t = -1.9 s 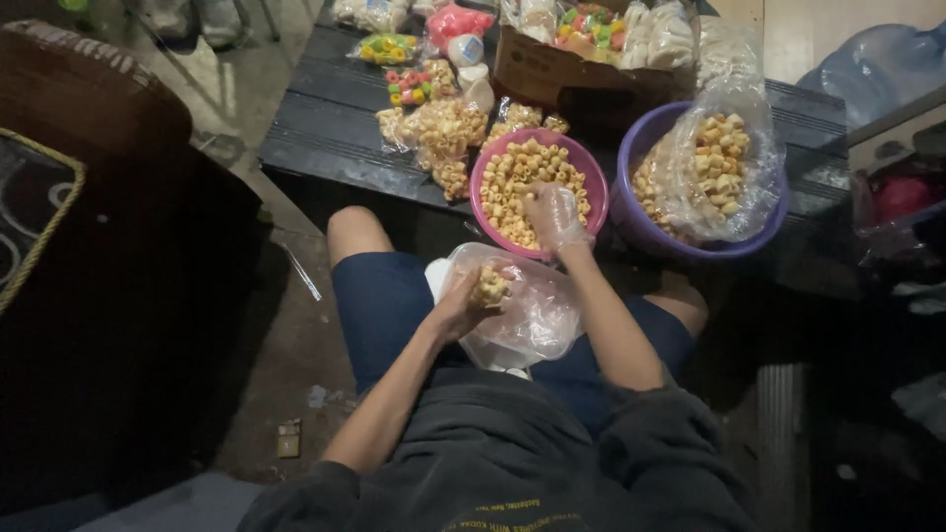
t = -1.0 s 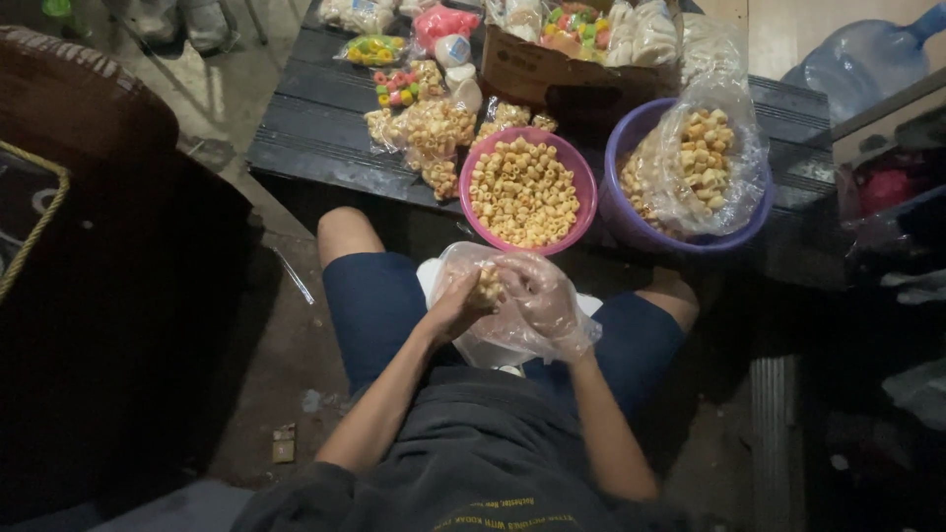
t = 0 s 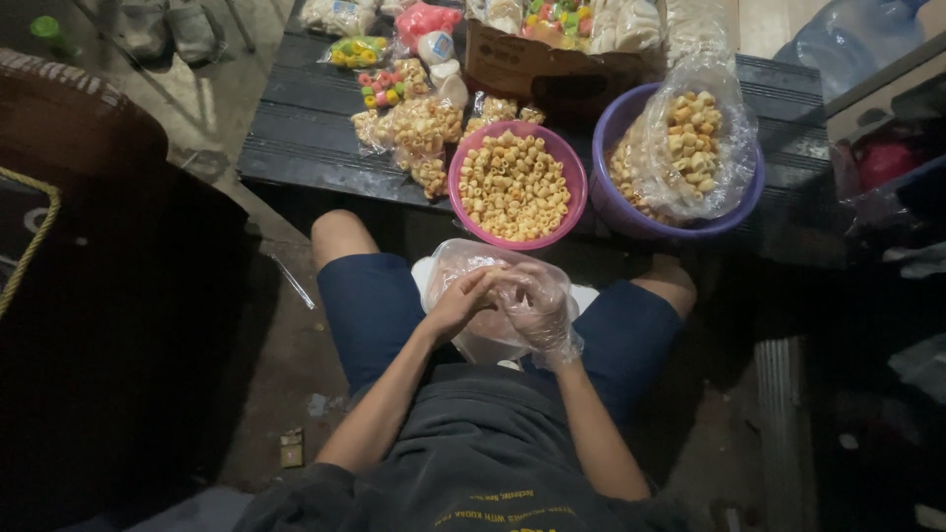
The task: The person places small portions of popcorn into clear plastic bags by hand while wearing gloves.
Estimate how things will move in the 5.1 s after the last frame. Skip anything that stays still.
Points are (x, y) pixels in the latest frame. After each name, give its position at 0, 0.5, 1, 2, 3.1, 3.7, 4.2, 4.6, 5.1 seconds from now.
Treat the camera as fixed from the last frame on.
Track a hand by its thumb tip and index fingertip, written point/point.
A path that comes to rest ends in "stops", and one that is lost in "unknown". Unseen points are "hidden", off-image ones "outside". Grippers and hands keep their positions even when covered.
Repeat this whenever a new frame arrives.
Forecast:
small clear bag of popcorn: (489, 288) (489, 289) (492, 288) (494, 283) (470, 111) stops
left hand: (492, 276)/(504, 267) (490, 277)/(503, 268) (504, 287)/(510, 272) (486, 266)/(495, 267) (492, 295)/(494, 263) (498, 302)/(500, 266) (479, 282)/(473, 263) (479, 293)/(476, 272) (500, 284)/(494, 270)
right hand: (498, 285)/(498, 275) (497, 287)/(498, 279) (503, 282)/(512, 275) (514, 275)/(516, 276) (501, 289)/(505, 274) (499, 285)/(505, 273) (493, 284)/(501, 273) (497, 289)/(501, 272) (517, 270)/(529, 253)

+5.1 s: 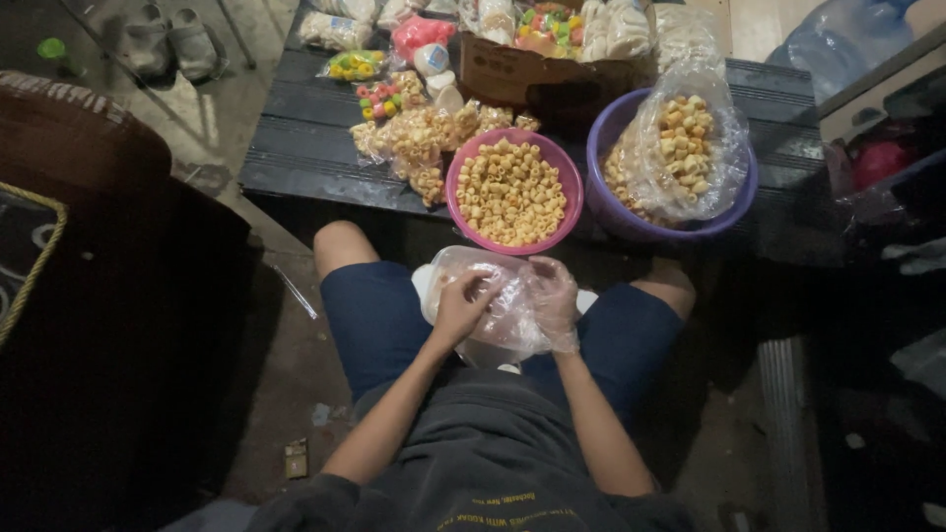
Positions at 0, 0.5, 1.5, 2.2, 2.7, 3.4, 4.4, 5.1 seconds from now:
left hand: (500, 290)/(494, 276) (475, 270)/(474, 270) (489, 277)/(490, 268) (494, 286)/(496, 272) (500, 285)/(501, 276) (501, 288)/(497, 281) stops
right hand: (517, 276)/(529, 259) (522, 279)/(534, 257) (493, 297)/(501, 276) (493, 284)/(498, 272) (497, 284)/(501, 275) (499, 292)/(501, 273) (500, 286)/(504, 270) (506, 288)/(511, 264)

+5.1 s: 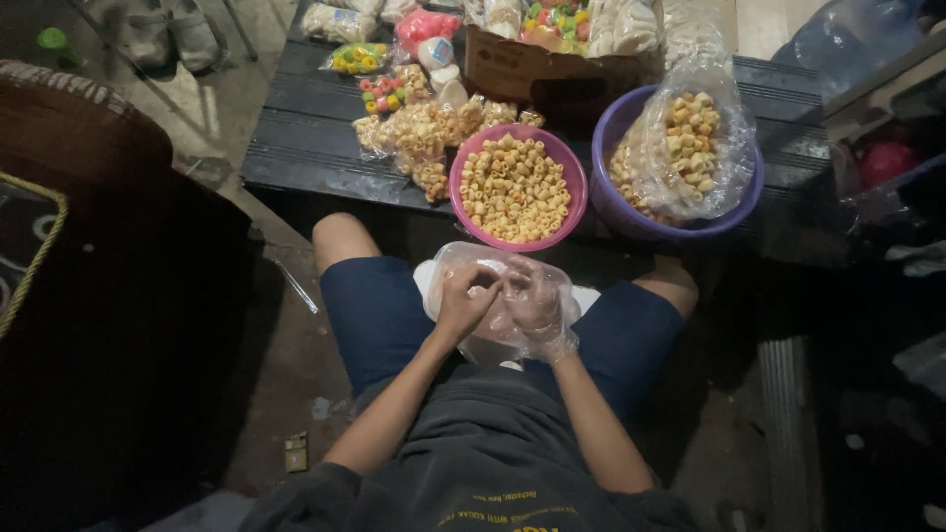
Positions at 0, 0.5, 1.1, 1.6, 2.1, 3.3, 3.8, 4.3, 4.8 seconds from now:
small clear plastic bag: (497, 284) (495, 283) (494, 285) (490, 294) (494, 298) (490, 293) (469, 279) stops
left hand: (504, 285)/(499, 280) (503, 309)/(516, 269) (503, 300)/(503, 256) (496, 303)/(510, 267) (499, 313)/(510, 287) (505, 311)/(504, 270) (449, 255)/(475, 243) (440, 254)/(474, 241) (472, 270)/(474, 245)
right hand: (506, 282)/(511, 258) (504, 281)/(514, 258) (510, 284)/(502, 284) (497, 303)/(488, 299) (474, 321)/(491, 306) (513, 307)/(495, 300) (514, 225)/(518, 207) (505, 218)/(511, 195) (511, 199)/(516, 193)

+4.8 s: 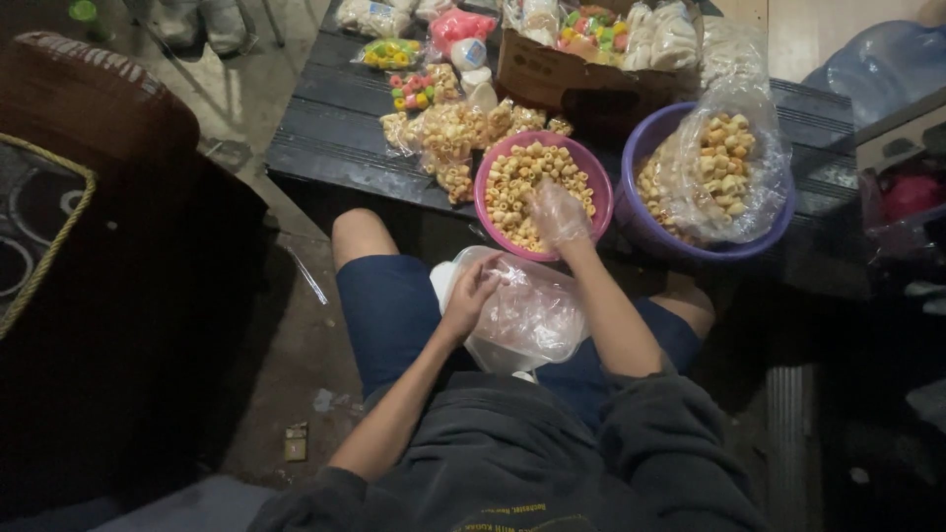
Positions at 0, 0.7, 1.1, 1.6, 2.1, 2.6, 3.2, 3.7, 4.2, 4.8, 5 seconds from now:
small clear plastic bag: (492, 281) (497, 283) (506, 291) stops
handful of popcorn: (548, 198) (549, 221) (542, 280) (545, 284) (542, 285) (538, 285) hidden hidden hidden hidden hidden
left hand: (495, 278)/(498, 252) (522, 293)/(503, 254) (530, 310)/(522, 265) stops
right hand: (536, 209)/(541, 203) (540, 232)/(536, 209) (525, 279)/(528, 285) (527, 271)/(532, 288) (527, 276)/(536, 294) (521, 266)/(529, 280) (527, 259)/(528, 276) (516, 277)/(531, 294) (523, 275)/(534, 284) (536, 274)/(532, 256) (536, 266)/(540, 257)

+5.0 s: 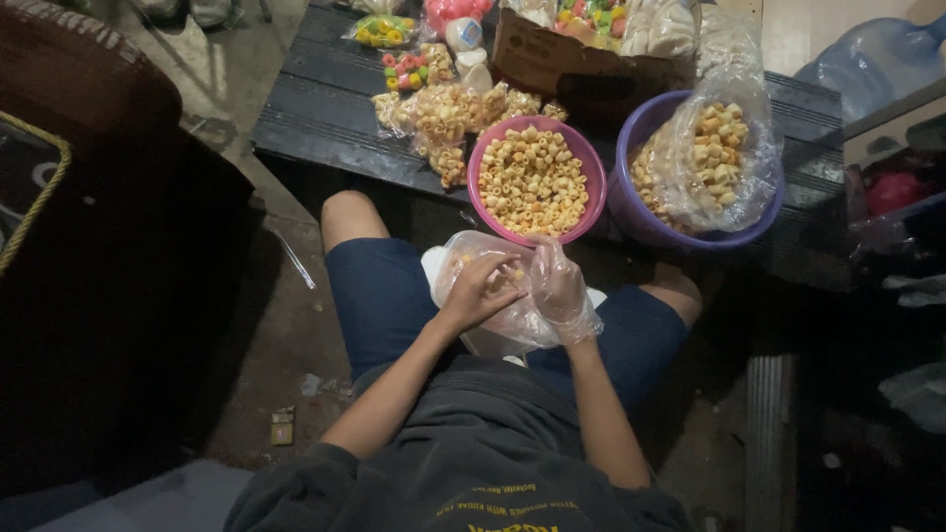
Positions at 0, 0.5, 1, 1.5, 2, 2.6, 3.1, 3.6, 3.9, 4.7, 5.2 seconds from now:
small clear plastic bag: (504, 276) (437, 253) (443, 257) (472, 262) (445, 259) (437, 258) (440, 260) (446, 259) (485, 269) (499, 282) (500, 279)
left hand: (524, 297)/(520, 256) (400, 229)/(438, 212) (415, 230)/(450, 216) (495, 264)/(488, 227) (425, 225)/(449, 216) (408, 230)/(438, 215) (410, 228)/(442, 216) (436, 237)/(454, 217) (509, 280)/(501, 240) (522, 302)/(521, 259) (522, 299)/(519, 258)
right hand: (530, 251)/(534, 242) (503, 261)/(501, 260) (475, 261)/(486, 275) (514, 243)/(526, 225) (514, 248)/(508, 229) (455, 267)/(467, 267) (456, 276)/(463, 263) (481, 259)/(475, 255) (509, 255)/(511, 245) (520, 259)/(527, 254) (520, 241)/(520, 245)

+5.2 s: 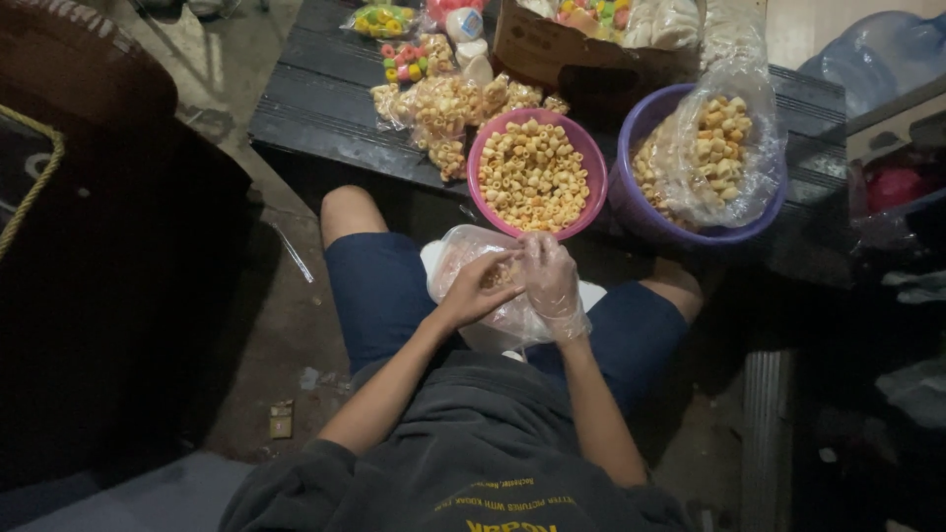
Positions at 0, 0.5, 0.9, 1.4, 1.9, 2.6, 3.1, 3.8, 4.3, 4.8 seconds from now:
left hand: (522, 296)/(518, 254) (521, 300)/(521, 259) (522, 301)/(518, 259) (521, 292)/(516, 253) (502, 265)/(514, 252) (486, 248)/(513, 251) (493, 258)/(504, 251) (493, 260)/(498, 256) (502, 267)/(498, 244) (505, 274)/(500, 243)
right hand: (519, 237)/(519, 241) (550, 231)/(530, 237) (542, 232)/(512, 237) (546, 265)/(532, 247) (496, 277)/(499, 270) (495, 275)/(498, 272) (519, 263)/(521, 255) (517, 260)/(520, 256) (513, 263)/(520, 261) (513, 263)/(517, 267)

